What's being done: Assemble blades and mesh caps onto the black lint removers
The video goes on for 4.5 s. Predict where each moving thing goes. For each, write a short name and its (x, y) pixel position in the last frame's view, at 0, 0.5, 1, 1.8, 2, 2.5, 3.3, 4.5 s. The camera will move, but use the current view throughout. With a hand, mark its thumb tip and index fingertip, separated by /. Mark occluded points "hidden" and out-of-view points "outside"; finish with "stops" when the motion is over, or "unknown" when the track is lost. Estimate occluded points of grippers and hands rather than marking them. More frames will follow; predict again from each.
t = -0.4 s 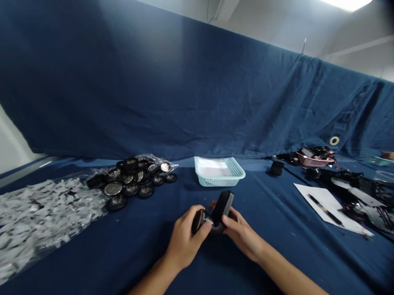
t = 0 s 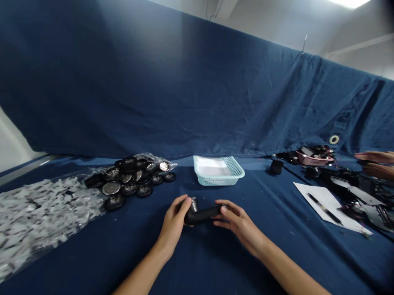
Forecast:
black lint remover with metal mesh cap: (201, 214) (198, 214) (198, 217) (208, 214) (209, 213) (206, 214) (211, 218) (216, 219)
left hand: (190, 198)/(190, 196) (193, 200)/(187, 193) (193, 202)/(187, 194) (211, 231)/(201, 197) (204, 214)/(200, 197) (208, 223)/(205, 203) (204, 229)/(210, 203) (208, 235)/(209, 211)
right hand: (223, 208)/(217, 202) (216, 220)/(212, 210) (218, 222)/(211, 213) (225, 216)/(222, 203) (228, 214)/(224, 201) (229, 215)/(222, 202) (226, 211)/(220, 202) (231, 211)/(226, 197)

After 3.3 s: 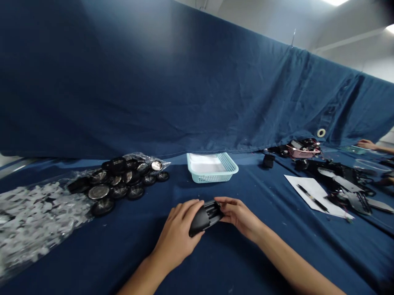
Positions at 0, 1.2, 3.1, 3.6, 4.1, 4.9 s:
black lint remover with metal mesh cap: (206, 216) (211, 217) (67, 186) (96, 193) (117, 208) (144, 207)
left hand: (199, 228)/(204, 202) (203, 234)/(204, 209) (63, 204)/(50, 186) (94, 210)/(85, 192) (101, 221)/(106, 207) (132, 239)/(136, 203)

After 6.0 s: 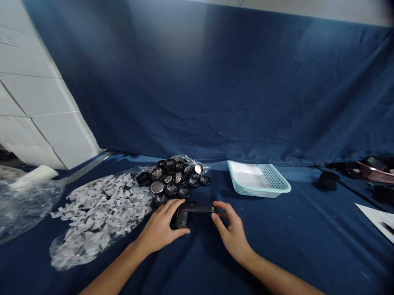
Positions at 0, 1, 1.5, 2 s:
left hand: (186, 227)/(186, 199) (180, 221)/(188, 204) (188, 227)/(185, 200) (194, 210)/(192, 204)
right hand: (215, 213)/(214, 203) (215, 213)/(211, 205) (214, 215)/(213, 204) (220, 204)/(217, 200)

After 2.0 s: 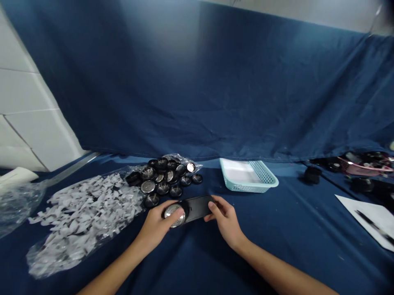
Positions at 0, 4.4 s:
black lint remover with metal mesh cap: (190, 210) (234, 204)
right hand: (210, 201)/(207, 197) (289, 231)/(284, 175)

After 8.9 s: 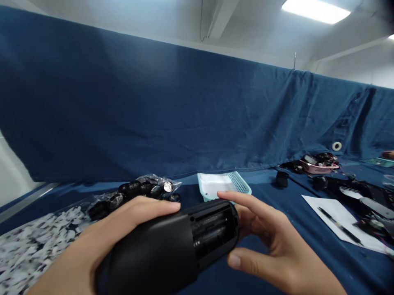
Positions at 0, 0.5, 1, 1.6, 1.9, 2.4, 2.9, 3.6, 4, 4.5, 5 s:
black lint remover with metal mesh cap: (175, 248) (195, 262) (189, 231) (201, 209) (199, 210) (202, 214) (203, 212) (203, 220) (202, 221) (197, 220) (181, 259)
right hand: (228, 269)/(221, 195) outside/(202, 222) (200, 283)/(195, 222) (206, 221)/(200, 227) (211, 210)/(199, 235) (215, 210)/(203, 244) (219, 208)/(197, 226) (218, 205)/(192, 238) (214, 204)/(191, 237) (212, 206)/(188, 249) (204, 225)/(169, 282)

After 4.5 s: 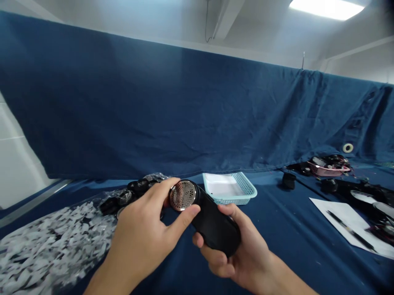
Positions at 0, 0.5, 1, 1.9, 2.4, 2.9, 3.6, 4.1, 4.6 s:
black lint remover with metal mesh cap: (205, 216) (191, 250) (190, 233) (183, 224) (173, 227) (177, 225) (197, 260) (217, 250) (209, 247)
left hand: (190, 207)/(180, 182) (177, 294)/(189, 221) (181, 216)/(189, 197) (183, 190)/(185, 193) (179, 196)/(178, 196) (182, 206)/(180, 193) (208, 289)/(208, 225) (221, 278)/(226, 239) (219, 263)/(203, 226)
right hand: (219, 203)/(198, 242) (212, 221)/(180, 272) (209, 209)/(172, 284) (205, 213)/(193, 245) (201, 222)/(202, 250) (200, 220)/(202, 242) (278, 251)/(281, 262) (288, 262)/(285, 258) (227, 255)/(222, 226)

